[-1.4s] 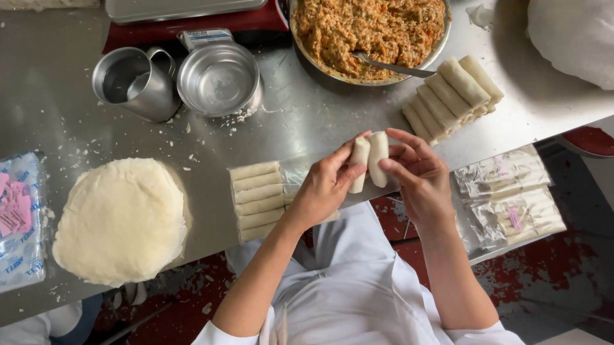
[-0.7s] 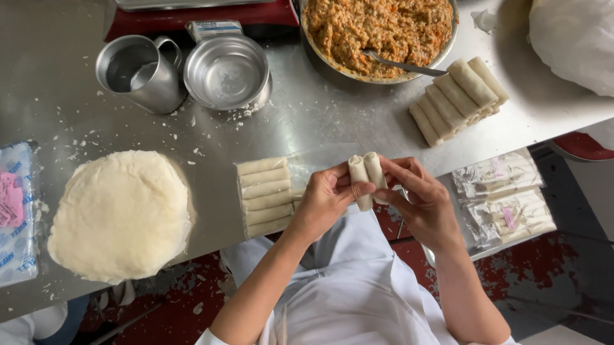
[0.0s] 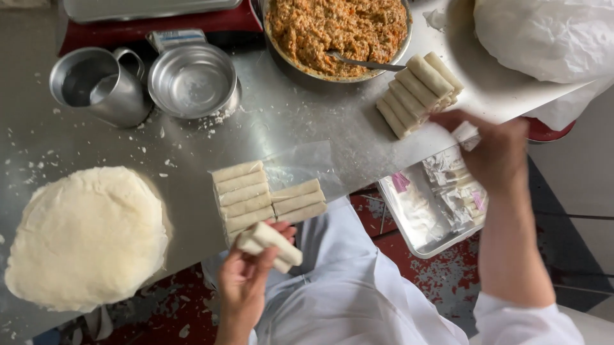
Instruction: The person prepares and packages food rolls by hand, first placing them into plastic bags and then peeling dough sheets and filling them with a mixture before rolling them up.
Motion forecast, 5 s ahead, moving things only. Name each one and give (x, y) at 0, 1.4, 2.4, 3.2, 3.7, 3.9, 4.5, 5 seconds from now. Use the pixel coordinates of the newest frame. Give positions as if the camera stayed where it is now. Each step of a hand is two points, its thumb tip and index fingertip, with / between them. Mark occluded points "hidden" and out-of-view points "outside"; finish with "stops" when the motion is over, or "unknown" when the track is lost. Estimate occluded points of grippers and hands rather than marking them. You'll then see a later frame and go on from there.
small bunch of spring rolls: (270, 246) (321, 190) (313, 213) (346, 146) (416, 163) (381, 160) (333, 165) (318, 169)
clear plastic bag of spring rolls: (272, 192) (272, 192) (272, 192) (272, 192) (261, 183) (279, 202) (277, 194) (280, 195)
left hand: (273, 251)/(276, 227) (321, 189)/(313, 157) (323, 214)/(299, 158) (315, 154)/(321, 129) (335, 177)/(348, 183) (315, 150)/(325, 160) (327, 155)/(323, 155) (335, 137)/(332, 142)
right hand: (432, 144)/(425, 137) (333, 189)/(334, 163) (327, 223)/(307, 171) (367, 156)/(360, 135) (435, 169)/(424, 146) (399, 168)/(385, 149) (344, 165)/(340, 147) (334, 168)/(330, 154)

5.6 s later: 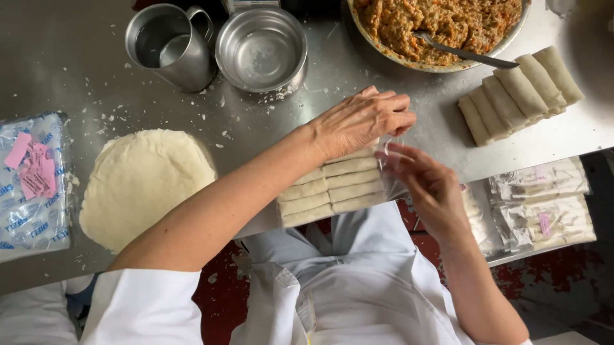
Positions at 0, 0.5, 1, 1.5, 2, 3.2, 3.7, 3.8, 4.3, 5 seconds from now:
clear plastic bag of spring rolls: (332, 181) (330, 181) (315, 182) (344, 191) hidden outside outside outside outside (420, 152)
left hand: (389, 124)/(388, 133) (397, 133)/(398, 124) (384, 187)/(388, 143) (401, 145)/(389, 151) (327, 193)/(295, 162) (335, 173)/(308, 134) (336, 169)/(308, 131) (336, 170)/(309, 131) (370, 187)/(348, 140) (397, 186)/(376, 147)
right hand: (397, 168)/(386, 145) (396, 159)/(391, 145) (409, 175)/(406, 140) (400, 204)/(422, 161) unknown

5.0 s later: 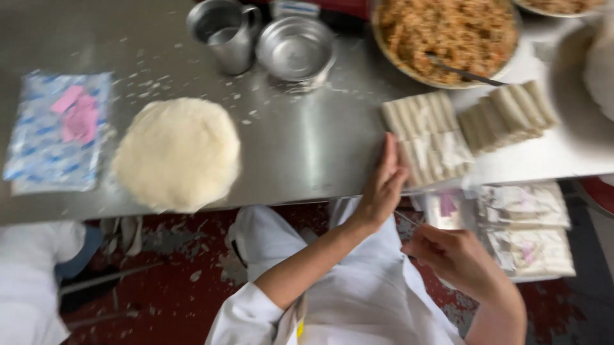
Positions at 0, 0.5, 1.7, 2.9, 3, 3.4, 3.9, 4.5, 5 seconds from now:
thin dough wrapper sheet: (178, 154) (183, 147) (187, 147) (251, 152) (247, 158) (268, 166) (203, 138) (330, 150) (312, 151)
left hand: (405, 170)/(390, 136) (165, 216)/(113, 204) (151, 203)/(155, 192) (221, 177)/(207, 159) (196, 175)/(192, 166) (221, 174)/(210, 162) (171, 145)/(164, 120) (278, 144)/(278, 119) (305, 155)/(299, 118)
right hand: (407, 246)/(415, 254) (190, 200)/(173, 188) (161, 185)/(167, 194) (222, 164)/(232, 163) (229, 158)/(237, 159) (268, 149)/(272, 160) (219, 101)/(214, 108) (348, 105)/(330, 92) (327, 128)/(322, 104)

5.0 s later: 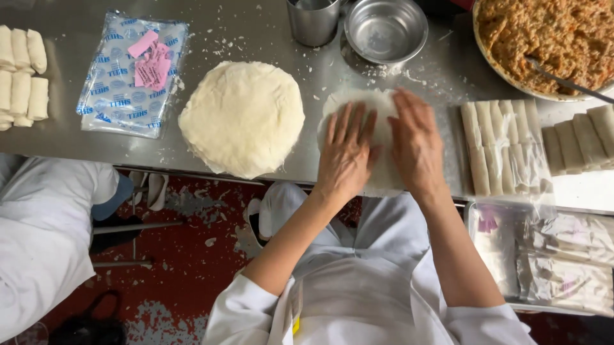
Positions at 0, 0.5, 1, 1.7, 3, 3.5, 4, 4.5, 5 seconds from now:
metal fork: (571, 84) (571, 84) (571, 84) (571, 84) (596, 20) (594, 50) (459, 123) (401, 166) (414, 169)
left hand: (368, 142)/(373, 102) (395, 165)/(384, 117) (360, 152)/(346, 114) (366, 164)/(362, 138) (375, 180)/(377, 131) (377, 181)/(381, 136) (350, 183)/(342, 123) (370, 187)/(359, 133) (363, 184)/(362, 137)
right hand: (396, 117)/(398, 91) (352, 59)/(367, 42) (356, 124)/(371, 86) (326, 108)/(329, 80) outside/(602, 23) (596, 62)/(592, 52) (479, 141)/(474, 127) (451, 176)/(428, 165) (447, 169)/(433, 162)

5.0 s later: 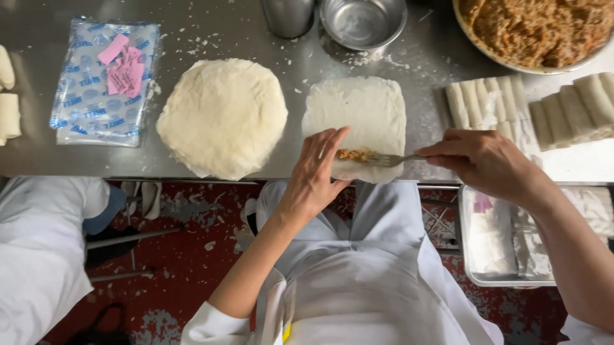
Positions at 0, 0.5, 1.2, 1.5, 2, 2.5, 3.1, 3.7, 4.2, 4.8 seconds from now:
thin dough wrapper sheet: (355, 127) (358, 113) (352, 117) (354, 109) (365, 102) (366, 103) (351, 102) (353, 97) (356, 97) (345, 97)
metal fork: (401, 158) (526, 50) (560, 70) stops
left hand: (352, 178)/(345, 130) (350, 128)/(341, 120) (329, 148)/(329, 137) (318, 135)/(324, 130) (346, 136)/(347, 134) (349, 142)/(364, 129) (351, 141)/(353, 104) (343, 124)/(350, 117) (339, 126)/(358, 104) (347, 124)/(356, 115)
right hand: (434, 156)/(420, 150) (557, 72)/(551, 68) (387, 142)/(385, 119) (386, 134)/(375, 107) (349, 133)/(343, 99) (397, 137)/(378, 128) (363, 124)/(359, 125) (362, 118)/(358, 106) (367, 36)/(375, 19) (356, 114)/(356, 89)

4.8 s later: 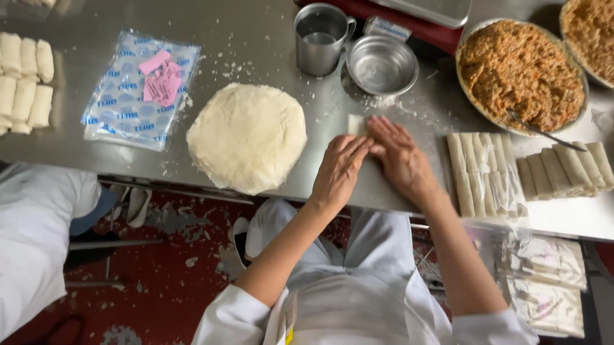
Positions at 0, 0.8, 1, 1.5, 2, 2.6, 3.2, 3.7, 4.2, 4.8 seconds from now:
clear plastic bag of spring rolls: (485, 176) (485, 176) (485, 176) (485, 176) (485, 176) (485, 176) (485, 176) (485, 176) (498, 178) (415, 174)
thin dough wrapper sheet: (361, 129) (366, 128) (369, 134) (369, 123) (374, 120) (374, 119) (381, 185) (416, 204) (530, 269) (493, 202)
left hand: (362, 153)/(371, 146) (358, 154)/(372, 135) (363, 152)/(372, 133) (358, 139)/(366, 130) (360, 132)/(365, 121) (358, 126)/(367, 112) (376, 187)/(383, 166) (410, 200)/(418, 187) (485, 141)/(489, 121) (388, 190)/(392, 161)
right hand: (372, 145)/(373, 123) (374, 116)/(372, 97) (375, 152)/(375, 147) (378, 139)/(376, 132) (381, 135)/(379, 126) (382, 126)/(380, 124) (390, 185)/(382, 170) (413, 213)/(418, 184) (533, 278)/(523, 260) (496, 208)/(488, 208)

